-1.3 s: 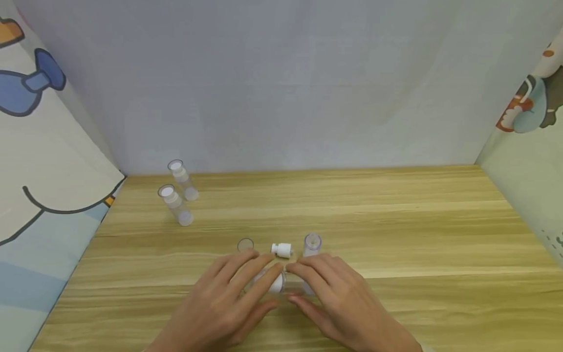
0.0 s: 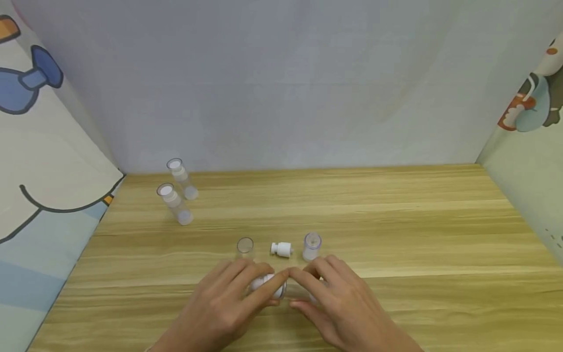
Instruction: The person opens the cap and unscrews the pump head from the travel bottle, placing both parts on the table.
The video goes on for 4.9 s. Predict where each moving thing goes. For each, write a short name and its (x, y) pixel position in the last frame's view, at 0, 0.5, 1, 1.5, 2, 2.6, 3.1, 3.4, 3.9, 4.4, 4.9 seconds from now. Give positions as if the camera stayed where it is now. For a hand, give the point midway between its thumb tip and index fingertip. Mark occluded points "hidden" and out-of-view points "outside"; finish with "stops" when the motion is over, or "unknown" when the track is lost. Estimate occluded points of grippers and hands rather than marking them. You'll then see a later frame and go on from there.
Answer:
clear travel bottle body: (301, 290) (315, 288) (315, 288) (314, 290) stops
clear plastic cap: (267, 286) (257, 289) (240, 267) (224, 253) (216, 244) (215, 242) (217, 246) (219, 250) stops
white pump head: (271, 286) (286, 290) (285, 282) stops
left hand: (281, 277) (266, 276) (248, 256) (233, 246) (224, 240) (221, 237) (222, 242) (224, 246) stops
right hand: (282, 281) (295, 279) (297, 279) (296, 282) stops

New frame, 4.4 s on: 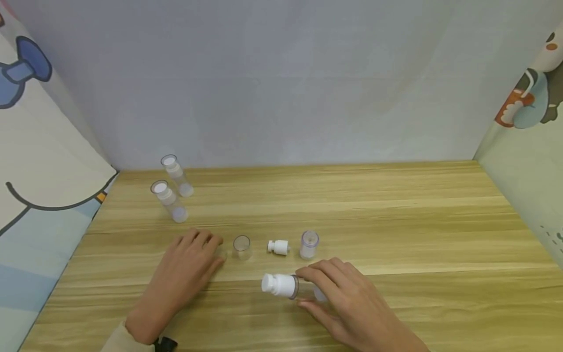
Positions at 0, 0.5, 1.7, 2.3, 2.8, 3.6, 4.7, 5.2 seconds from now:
clear travel bottle body: (309, 290) (308, 290) (308, 290) (307, 291) (305, 293) (298, 309) (295, 295) (299, 295)
white pump head: (279, 285) (279, 285) (279, 285) (278, 285) (277, 289) (271, 305) (264, 293) (271, 291)
left hand: (223, 246) (223, 246) (222, 238) (235, 251) (261, 275) (272, 299) (263, 281) (282, 278)
right hand: (291, 281) (291, 283) (292, 282) (290, 282) (289, 286) (281, 301) (279, 286) (284, 288)

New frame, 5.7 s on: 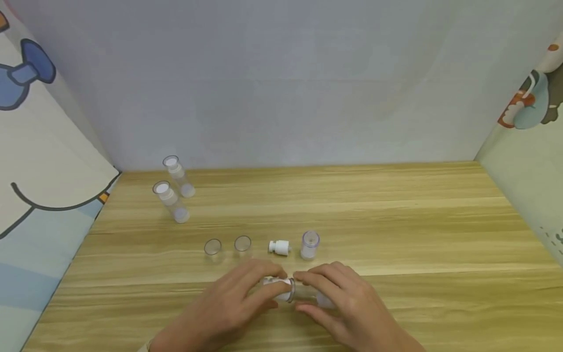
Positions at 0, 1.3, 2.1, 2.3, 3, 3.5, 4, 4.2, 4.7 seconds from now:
clear travel bottle body: (307, 292) (305, 296) (304, 300) (303, 299) (301, 304) stops
white pump head: (278, 288) (276, 295) (277, 298) (277, 299) (272, 300) (269, 302) (273, 299) (273, 300) (265, 305)
left hand: (283, 288) (285, 287) (280, 292) (282, 292) (274, 289) (277, 288) (279, 308) (275, 300) (272, 298)

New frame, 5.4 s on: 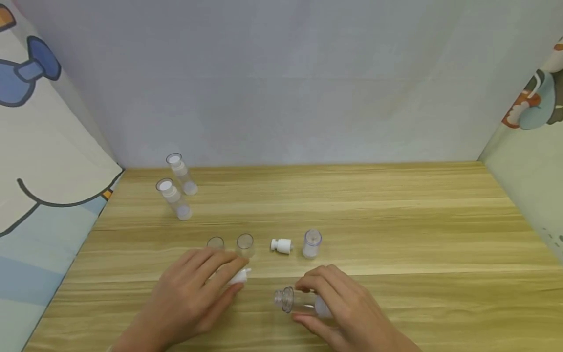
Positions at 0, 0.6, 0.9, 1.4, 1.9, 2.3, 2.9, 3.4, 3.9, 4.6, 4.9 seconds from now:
clear travel bottle body: (303, 302) (303, 300) (303, 299) (302, 300) (302, 301) (302, 301) (303, 301) (304, 300) (310, 290) (340, 257) (344, 246)
white pump head: (238, 277) (200, 253) (187, 246) (195, 251) (198, 253) (197, 253) (194, 251) (186, 249) stops
left hand: (243, 264) (208, 243) (199, 237) (204, 242) (207, 246) (207, 243) (203, 240) (185, 223) (166, 205) (176, 197) (181, 202)
right hand: (289, 294) (289, 293) (289, 292) (288, 293) (288, 294) (289, 293) (289, 293) (290, 292) (298, 283) (328, 251) (333, 242)

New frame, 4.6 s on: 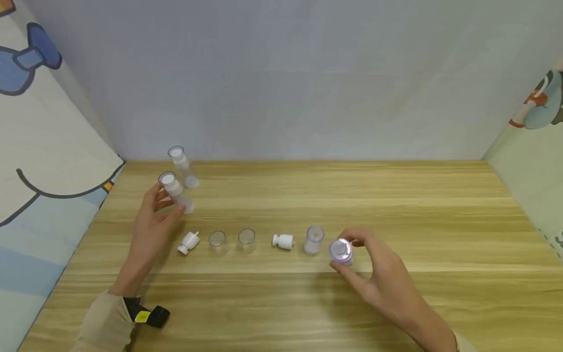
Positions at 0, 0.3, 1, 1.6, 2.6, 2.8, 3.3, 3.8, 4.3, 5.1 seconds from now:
clear travel bottle body: (342, 254) (346, 244) (345, 240) (348, 243) stops
clear travel bottle with white pump: (177, 194) (179, 199) (183, 194) (216, 216) (277, 275) (287, 288) (291, 290) (288, 285) (289, 286) (292, 297)
clear plastic cap: (170, 182) (172, 188) (173, 178) (212, 198) (302, 272) (313, 289) (319, 293) (314, 289) (315, 290) (318, 301)
left hand: (178, 191) (183, 197) (187, 191) (222, 209) (283, 270) (293, 281) (286, 283) (283, 277) (283, 279) (290, 291)
right hand: (330, 248) (335, 240) (333, 234) (338, 237) (319, 253) (309, 269) (302, 285) (297, 286) (298, 289) (304, 298)

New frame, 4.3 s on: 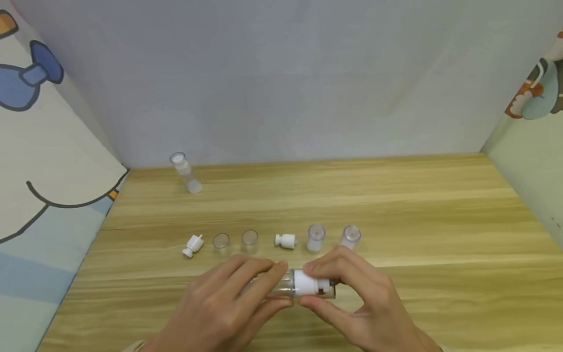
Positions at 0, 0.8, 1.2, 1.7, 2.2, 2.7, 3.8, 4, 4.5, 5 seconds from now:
clear travel bottle with white pump: (291, 283) (295, 292) (302, 290) (274, 277) (258, 285) (246, 285) (245, 284) (246, 284) (247, 283) (253, 284)
clear plastic cap: (316, 285) (320, 295) (327, 292) (356, 270) (369, 251) (382, 235) (381, 241) stops
left hand: (286, 276) (293, 287) (299, 284) (276, 271) (261, 278) (249, 279) (248, 279) (249, 279) (250, 277) (257, 278)
right hand: (300, 284) (306, 293) (310, 288) (344, 267) (342, 247) (365, 235) (367, 237) (366, 237) (368, 232) (365, 239)

